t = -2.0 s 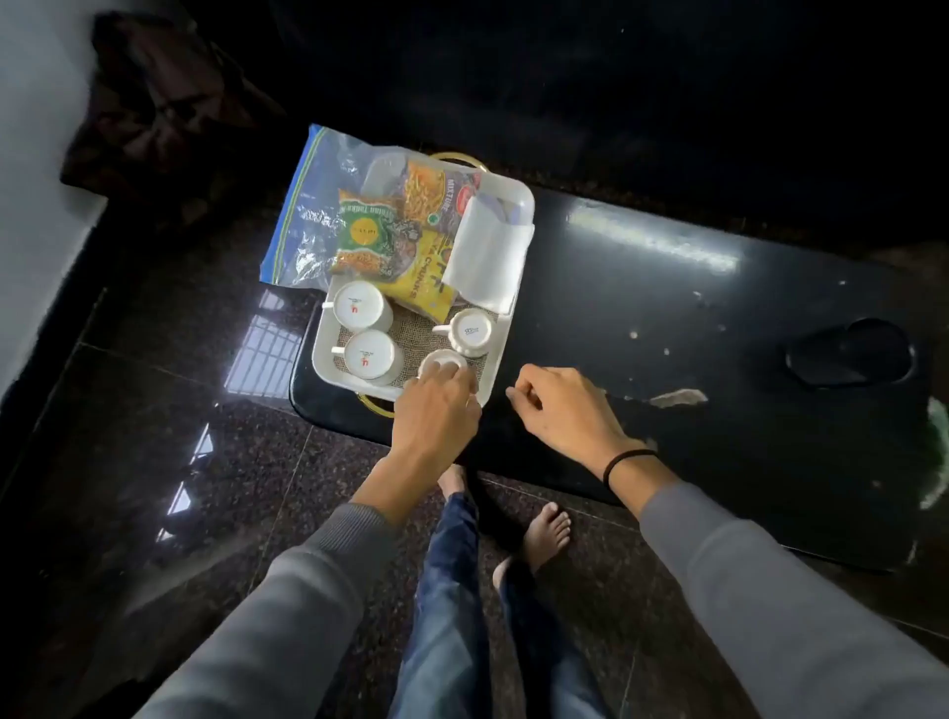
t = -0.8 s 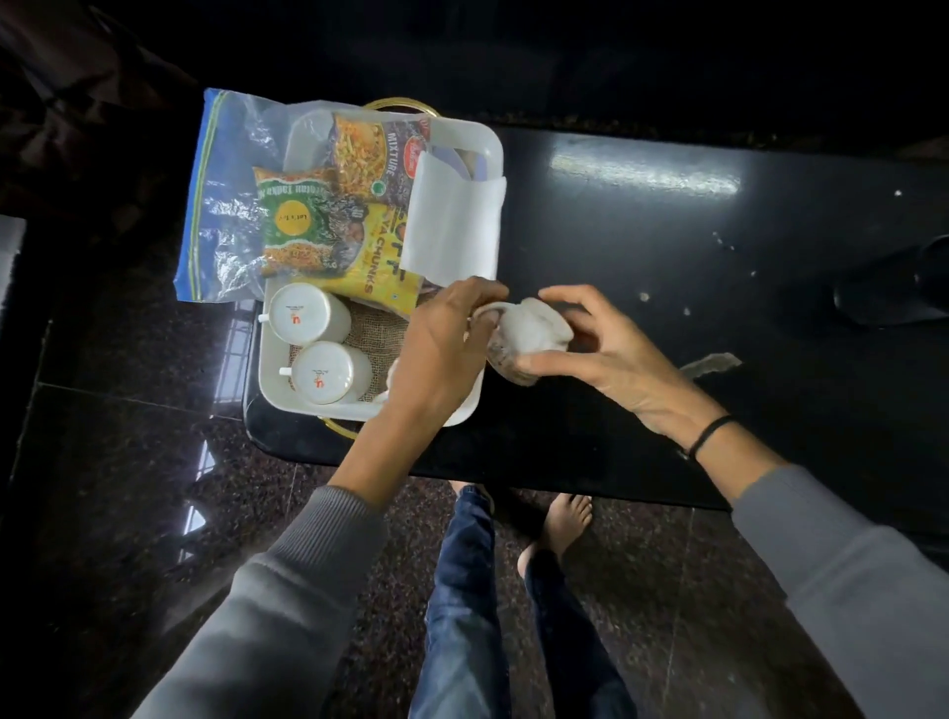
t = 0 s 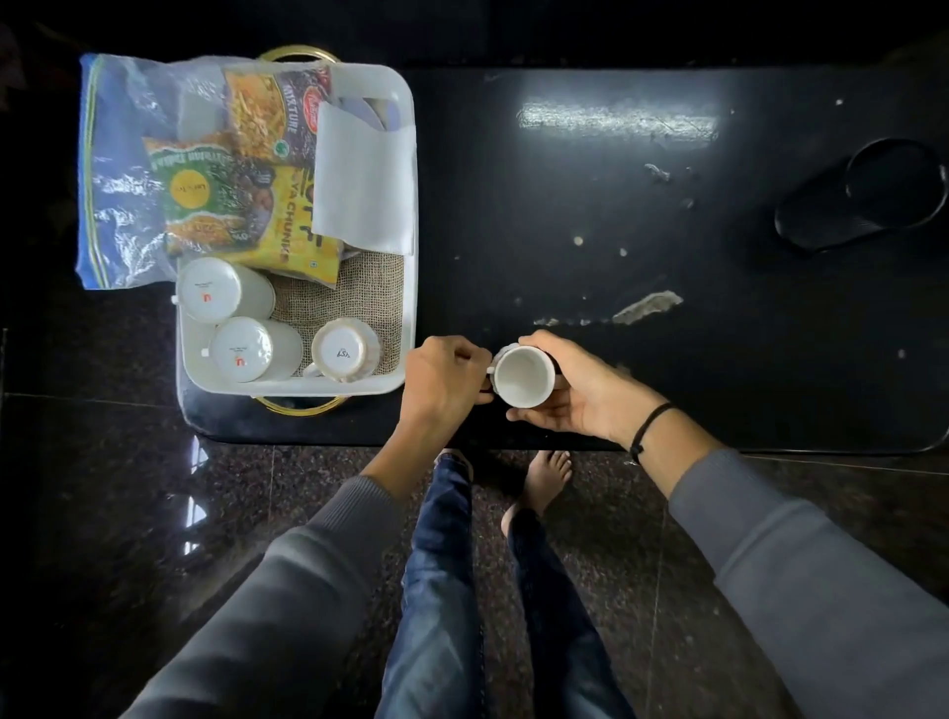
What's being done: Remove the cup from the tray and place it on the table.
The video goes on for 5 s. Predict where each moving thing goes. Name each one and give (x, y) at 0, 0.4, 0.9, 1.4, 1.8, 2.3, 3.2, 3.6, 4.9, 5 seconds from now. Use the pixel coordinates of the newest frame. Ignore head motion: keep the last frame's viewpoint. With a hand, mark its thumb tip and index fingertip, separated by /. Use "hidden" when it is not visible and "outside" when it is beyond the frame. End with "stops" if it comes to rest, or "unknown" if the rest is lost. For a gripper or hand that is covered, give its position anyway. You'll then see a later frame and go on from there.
small patterned white teacup: (344, 350) (344, 350) (344, 350) (356, 333) (470, 296) (652, 372) (625, 384) stops
plain white mug: (257, 350) (257, 350) (257, 350) (257, 350) (257, 350) (257, 350) (257, 350) (257, 350) (314, 325) (340, 305)
left hand: (477, 356)/(488, 368) (468, 339)/(469, 360) (382, 350)/(354, 303) (387, 350)/(352, 298) (496, 312)/(459, 264) (585, 392)/(585, 340) (569, 390)/(564, 346) (462, 349)/(460, 307) (339, 338)/(280, 293) (374, 316)/(314, 276)
right hand: (518, 341)/(513, 368) (532, 311)/(555, 362) (414, 312)/(430, 312) (393, 306)/(413, 301) (494, 280)/(489, 282) (617, 387)/(655, 340) (588, 410)/(632, 345) (484, 338)/(493, 300) (322, 377)/(305, 286) (336, 361)/(330, 270)

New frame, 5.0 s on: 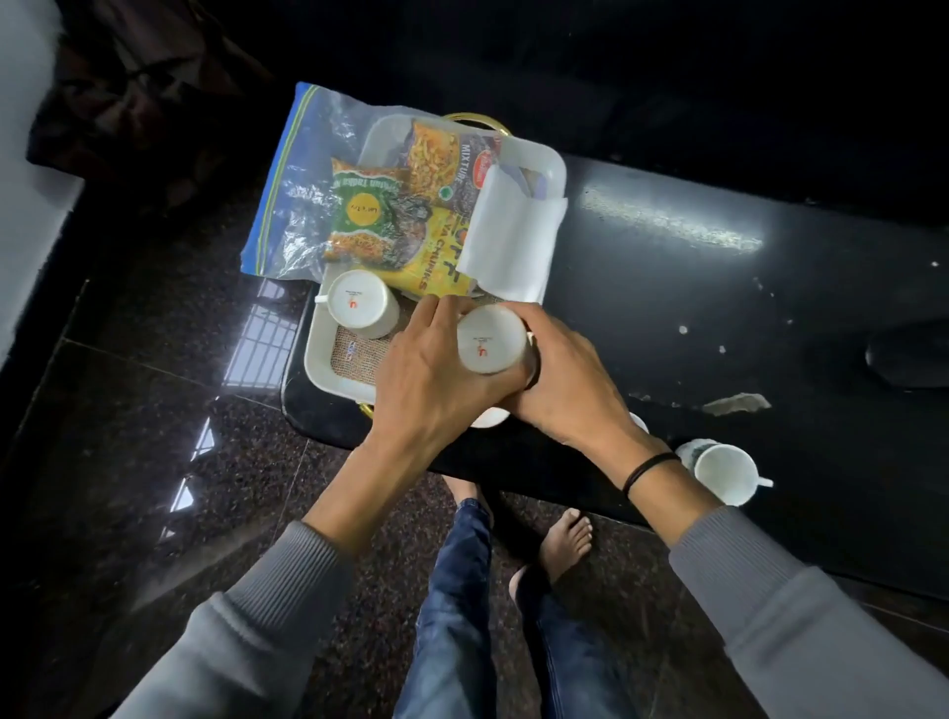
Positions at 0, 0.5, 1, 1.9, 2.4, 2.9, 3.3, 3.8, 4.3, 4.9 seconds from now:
plain white mug: (492, 341) (647, 353) (645, 365) (636, 366) stops
plain white mug: (362, 302) (362, 302) (362, 302) (362, 302) (362, 302) (378, 307) (450, 305) (673, 324) (814, 367) (746, 389)
left hand: (534, 359)/(479, 311) (600, 329)/(602, 330) (604, 327)/(606, 345) (579, 321)/(578, 344) (412, 298)/(376, 250) (410, 322)/(369, 273) (466, 287)/(425, 270) (667, 301)/(661, 306) (655, 327)/(664, 331) (645, 349)/(648, 350)
right hand: (478, 390)/(490, 308) (654, 310)/(629, 338) (651, 329)/(637, 355) (657, 303)/(676, 341) (431, 294)/(447, 313) (407, 300)/(414, 317) (470, 267)/(486, 276) (708, 311)/(687, 300) (781, 376)/(834, 345) (708, 407)/(767, 379)

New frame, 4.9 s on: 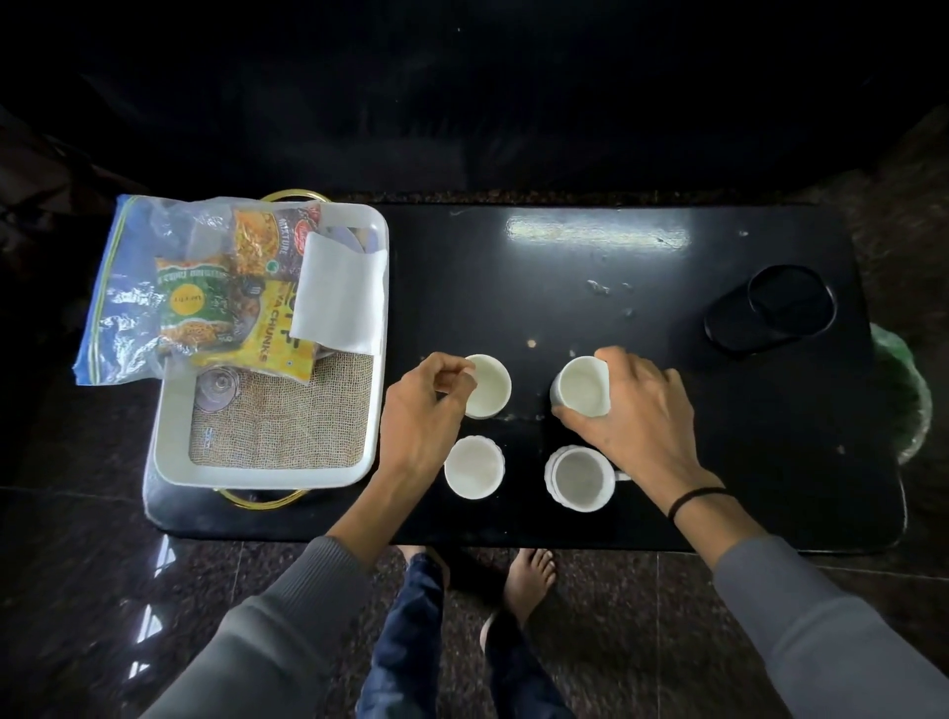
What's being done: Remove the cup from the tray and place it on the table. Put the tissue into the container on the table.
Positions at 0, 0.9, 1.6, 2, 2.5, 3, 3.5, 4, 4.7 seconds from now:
white paper tissue: (340, 295) (340, 295) (340, 295) (338, 277) (440, 278) (646, 295) (808, 321) (750, 311) (762, 303)
left hand: (467, 373)/(473, 373) (355, 331)/(362, 322) (335, 291)/(313, 287) (304, 275)/(302, 271) (395, 248)/(392, 242) (602, 272)/(595, 277) (742, 300)/(744, 297) (737, 309)/(742, 309) (756, 310)/(760, 307)
right hand: (555, 414)/(602, 374) (423, 330)/(438, 307) (348, 295)/(364, 283) (342, 294)/(358, 206) (428, 257)/(432, 250) (691, 284)/(685, 264) (929, 288)/(902, 294) (843, 294)/(850, 283) (847, 272)/(869, 266)

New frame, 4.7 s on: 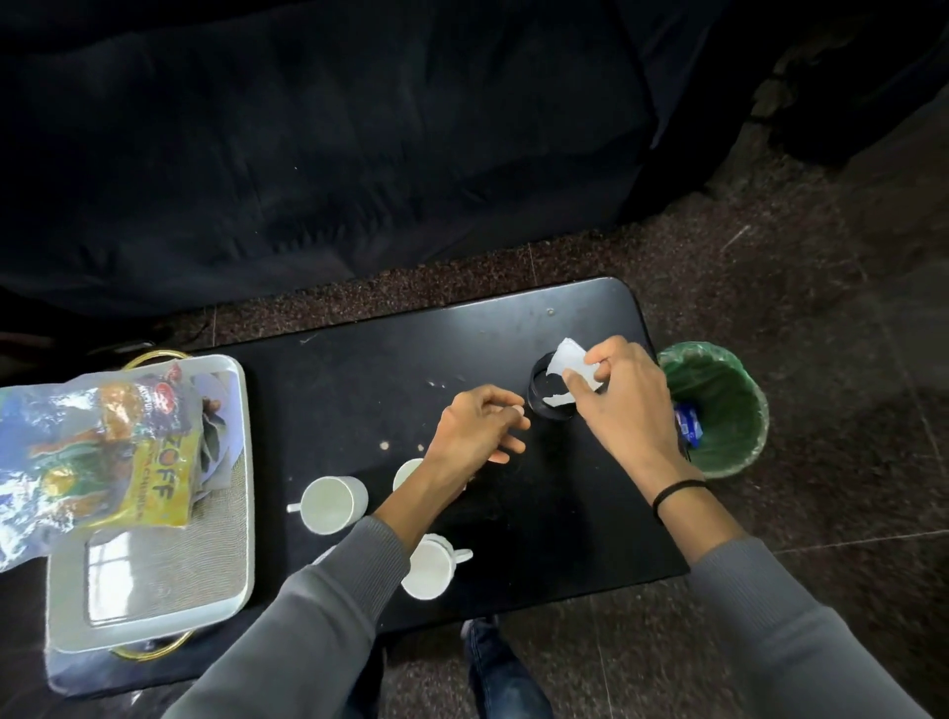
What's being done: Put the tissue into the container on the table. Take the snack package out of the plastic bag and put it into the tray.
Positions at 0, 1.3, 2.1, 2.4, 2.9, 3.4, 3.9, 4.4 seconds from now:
white paper tissue: (572, 369) (598, 369) stops
clear zip bag with blue seal: (86, 457) (112, 451) (128, 447) (118, 453) (69, 475) (100, 470) (100, 514) (94, 499)
green snack packet: (64, 480) (64, 480) (63, 478) (61, 490) (60, 492) (60, 494) outside hidden
maroon and orange snack packet: (139, 403) (139, 403) (146, 403) (127, 411) (104, 427) (76, 445) (48, 507) (45, 552)
yellow soya chunks packet: (148, 479) (148, 479) (160, 499) (161, 497) (139, 499) (112, 501) (78, 503) (50, 533)
left hand: (514, 412)/(522, 406) outside outside outside outside outside outside outside
right hand: (572, 371)/(589, 362) (37, 488)/(49, 491) (23, 485)/(32, 491) (7, 498)/(16, 502) outside outside/(52, 447) outside outside

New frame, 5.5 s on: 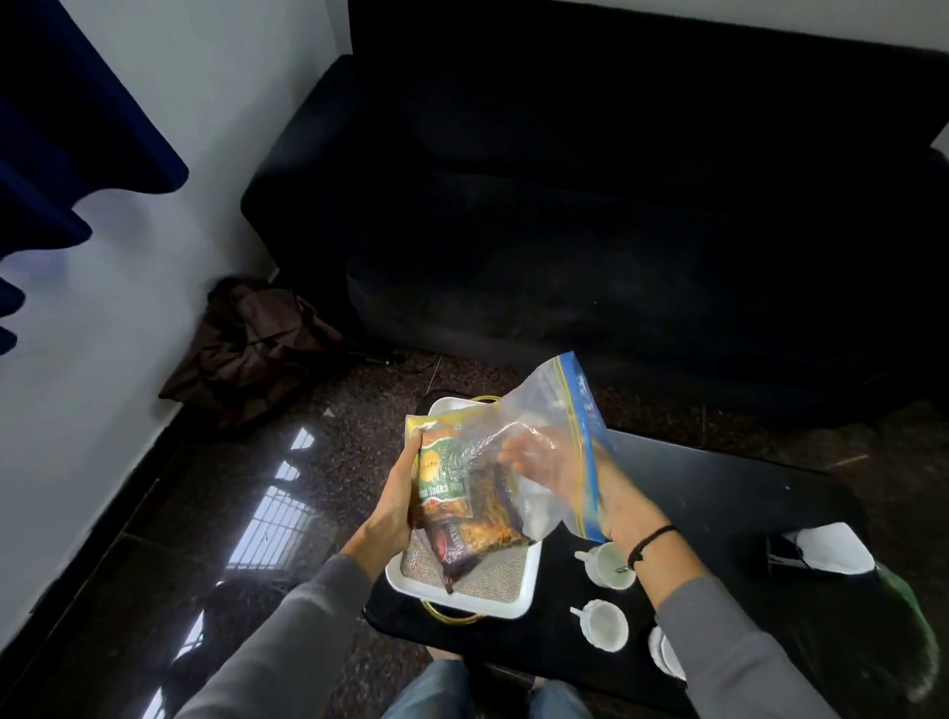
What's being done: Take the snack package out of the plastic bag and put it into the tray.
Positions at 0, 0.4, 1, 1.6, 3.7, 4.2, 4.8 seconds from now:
clear zip bag with blue seal: (507, 467) (528, 489) (515, 518) (492, 536) (528, 537) (536, 530) (519, 544)
green snack packet: (440, 474) (465, 480) (499, 488) (588, 459) (502, 431) stops
maroon and orange snack packet: (477, 534) (476, 537) (463, 539) (442, 553) hidden (540, 541) (575, 507)
yellow soya chunks packet: (433, 427) (470, 433) (465, 466) (458, 502) (486, 506) (492, 498) (472, 523)
left hand: (425, 431)/(459, 448) (455, 439)/(475, 466) (442, 486)/(452, 495) (439, 510)/(434, 528) (467, 521)/(467, 525) (477, 524)/(478, 524) (450, 529)/(459, 534)

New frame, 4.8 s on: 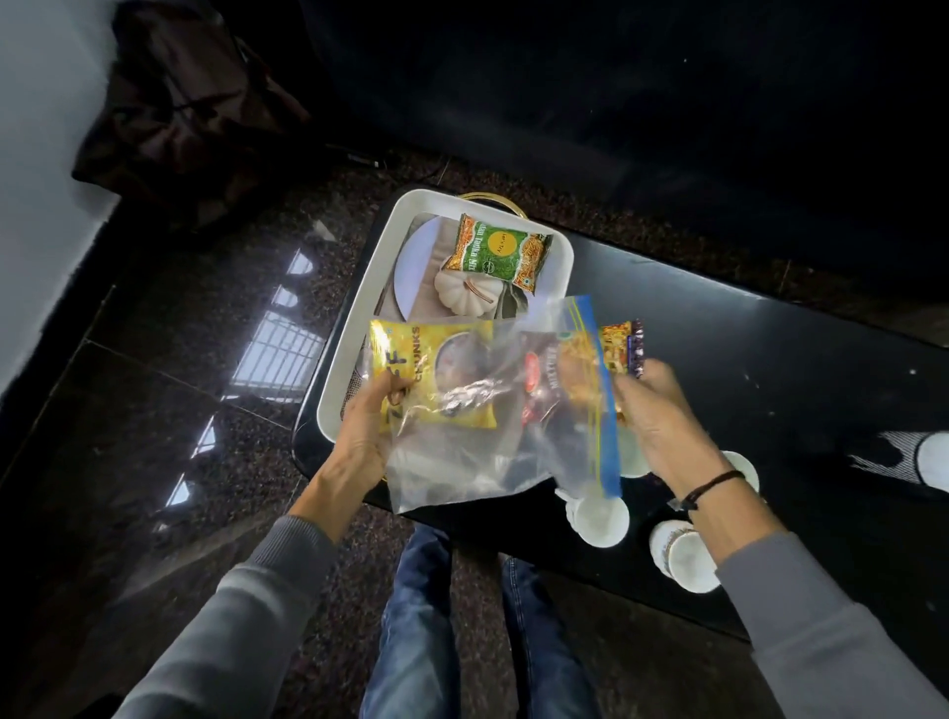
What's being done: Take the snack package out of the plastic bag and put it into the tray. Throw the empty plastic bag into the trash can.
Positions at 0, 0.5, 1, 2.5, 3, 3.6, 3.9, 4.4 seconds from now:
clear zip bag with blue seal: (497, 406) (460, 453) (442, 458) (502, 443) (436, 405) (364, 376) (367, 379) (448, 393)
maroon and orange snack packet: (581, 366) (627, 321) (475, 306) (459, 299) stops
yellow soya chunks packet: (433, 372) (411, 403) (397, 411) (464, 388) (569, 367) (477, 408) (473, 417) (452, 407)
left hand: (402, 376)/(411, 384) (379, 409)/(380, 412) (365, 415)/(365, 417) (399, 367)/(413, 362) (362, 360)/(390, 369) (307, 352)/(327, 350) (309, 355)/(330, 355) (382, 347)/(399, 345)
right hand: (561, 371)/(568, 376) (641, 309)/(631, 307) (493, 301)/(497, 307) (460, 392)/(464, 397) (567, 374)/(574, 378) (480, 409)/(480, 405) (474, 417)/(488, 424) (560, 319)/(509, 347)

